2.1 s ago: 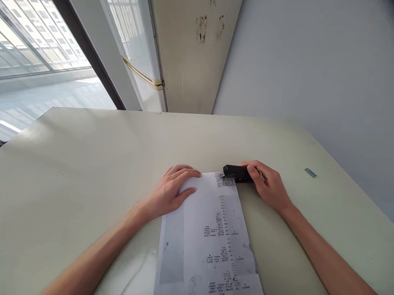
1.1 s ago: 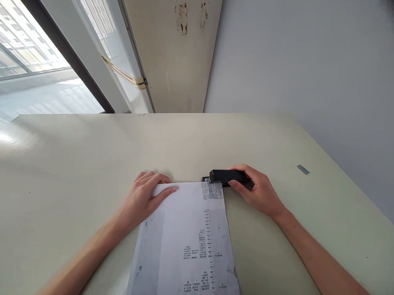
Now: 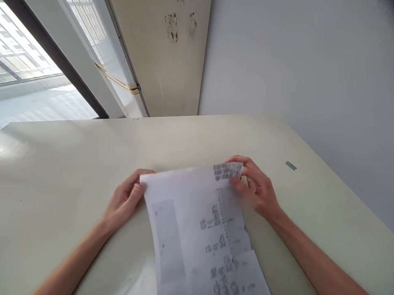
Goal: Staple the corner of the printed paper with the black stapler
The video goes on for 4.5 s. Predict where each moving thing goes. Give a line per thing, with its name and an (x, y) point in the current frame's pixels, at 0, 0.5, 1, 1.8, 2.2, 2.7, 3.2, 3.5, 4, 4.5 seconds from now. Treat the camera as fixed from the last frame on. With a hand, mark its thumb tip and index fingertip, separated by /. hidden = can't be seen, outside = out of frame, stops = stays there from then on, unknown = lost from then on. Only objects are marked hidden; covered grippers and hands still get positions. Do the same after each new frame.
printed white paper: (202, 234) (235, 199) (260, 213) (258, 196) stops
black stapler with orange button: hidden (197, 181) (213, 174) (193, 176) (193, 177) stops
left hand: (146, 179)/(157, 182) (191, 189)/(188, 168) (213, 178)/(210, 170) (185, 183)/(184, 174) (186, 183)/(185, 173) (179, 179)/(180, 169) (124, 148)/(142, 152) (123, 147)/(141, 156) (118, 145)/(136, 155) (110, 143)/(129, 155)
right hand: (233, 179)/(234, 187) (253, 151)/(249, 157) (243, 159)/(240, 153) (243, 161)/(237, 157) (223, 180)/(213, 167) (223, 182)/(211, 171) (223, 181)/(211, 174) stops

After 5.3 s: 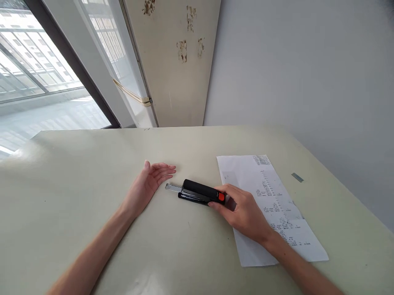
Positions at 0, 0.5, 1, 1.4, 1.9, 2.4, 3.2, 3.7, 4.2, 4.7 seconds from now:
black stapler with orange button: (203, 193) (211, 199) (214, 206) (221, 184) (214, 188) (215, 188) (207, 192) (205, 190) stops
strip of staples: hidden hidden (178, 196) (179, 205) hidden hidden (193, 228) (199, 236) (203, 239) (245, 200)
left hand: (149, 160)/(167, 168) (163, 169)/(181, 175) (176, 179)/(195, 184) (178, 183)/(189, 184) (187, 187)/(186, 172) (186, 188)/(183, 175) (194, 203)/(205, 210) (198, 201)/(217, 208) (202, 201)/(219, 207) (201, 202)/(219, 213)
right hand: (211, 202)/(212, 198) (221, 189)/(226, 209) (222, 193)/(223, 215) (235, 182)/(229, 197) (225, 192)/(223, 190) (225, 192)/(224, 188) (215, 202)/(217, 194) (203, 238)/(202, 230) (200, 241)/(203, 237) (277, 161)/(273, 162)

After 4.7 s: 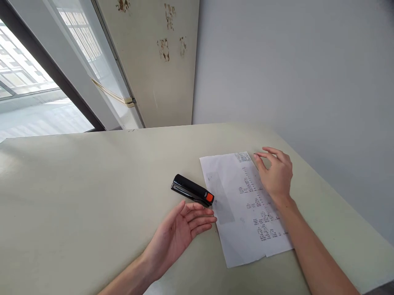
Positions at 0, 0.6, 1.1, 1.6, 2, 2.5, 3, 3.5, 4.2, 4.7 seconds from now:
black stapler with orange button: (193, 191) (193, 191) (187, 182) (125, 156) (121, 154) (117, 154) stops
strip of staples: (230, 196) (259, 164) stops
left hand: (187, 201)/(205, 210) (198, 216)/(205, 213) (195, 189)/(194, 177) (137, 161)/(131, 148) (132, 161)/(129, 150) (129, 173)/(122, 169) (129, 172)/(123, 167) (147, 182)/(149, 176) stops
right hand: (258, 156)/(255, 157) (253, 159)/(251, 157) (231, 173)/(225, 171) (225, 175)/(217, 174) (222, 176)/(214, 176) (221, 177)/(214, 177) (222, 178)/(214, 177) (248, 162)/(242, 157) (271, 165)/(270, 158) (272, 165)/(268, 157)

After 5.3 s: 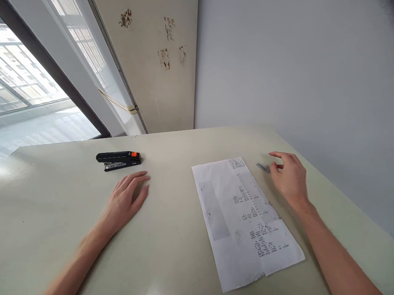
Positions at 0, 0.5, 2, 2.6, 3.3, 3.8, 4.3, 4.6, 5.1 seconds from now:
printed white paper: (239, 217) (239, 217) (184, 225) (124, 232) (118, 230) stops
strip of staples: (268, 169) (272, 167) (197, 183) (148, 187) (145, 187) stops
left hand: (148, 188)/(150, 182) (148, 188)/(150, 182) (159, 197)/(158, 176) (107, 196)/(101, 180) (101, 195)/(100, 184) stops
right hand: (274, 163)/(269, 156) (269, 168)/(269, 163) (220, 184)/(219, 189) (220, 185)/(220, 189) (217, 188)/(218, 193) (217, 188)/(218, 193) (216, 189)/(218, 195) stops

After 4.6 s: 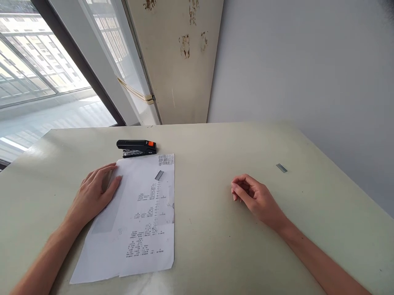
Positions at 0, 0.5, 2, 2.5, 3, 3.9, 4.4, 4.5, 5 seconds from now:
black stapler with orange button: (137, 147) (137, 147) (137, 146) (174, 146) (227, 191) stops
left hand: (120, 179)/(119, 169) (120, 179)/(119, 169) (134, 148)/(128, 143) (172, 150)/(163, 143) (227, 195)/(219, 189) (212, 198)/(205, 197) (193, 201)/(189, 200) (190, 202)/(187, 199) (166, 177)/(157, 173)
right hand: (233, 184)/(234, 191) (233, 185)/(234, 192) (235, 186)/(233, 190) (238, 183)/(235, 187) (248, 173)/(242, 175) (244, 176)/(235, 177) (228, 197)/(228, 191) stops

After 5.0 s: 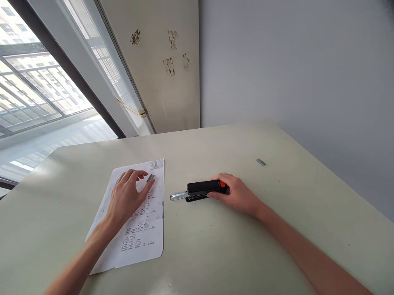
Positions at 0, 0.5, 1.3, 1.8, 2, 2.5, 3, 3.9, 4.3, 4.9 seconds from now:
black stapler with orange button: (207, 189) (207, 189) (207, 190) (207, 190) (207, 190) (208, 190) (208, 192) (204, 209) (201, 214) (198, 216)
strip of staples: (150, 178) (153, 177) (167, 192) (171, 196) (173, 196) (177, 197) (178, 201) hidden hidden hidden
left hand: (154, 180)/(148, 177) (153, 180)/(152, 180) (163, 194)/(167, 191) (167, 197)/(171, 194) (169, 198)/(172, 195) (173, 200)/(175, 196) (170, 205)/(174, 202) (184, 228)/(183, 223) (184, 225)/(182, 221) (182, 223)/(184, 217)
right hand: (208, 193)/(209, 188) (207, 192)/(209, 189) (208, 194)/(209, 189) (208, 194)/(209, 189) (208, 194)/(209, 189) (208, 194)/(209, 189) (210, 195)/(209, 189) (204, 214)/(204, 203) (199, 221)/(201, 211) (195, 221)/(198, 213)

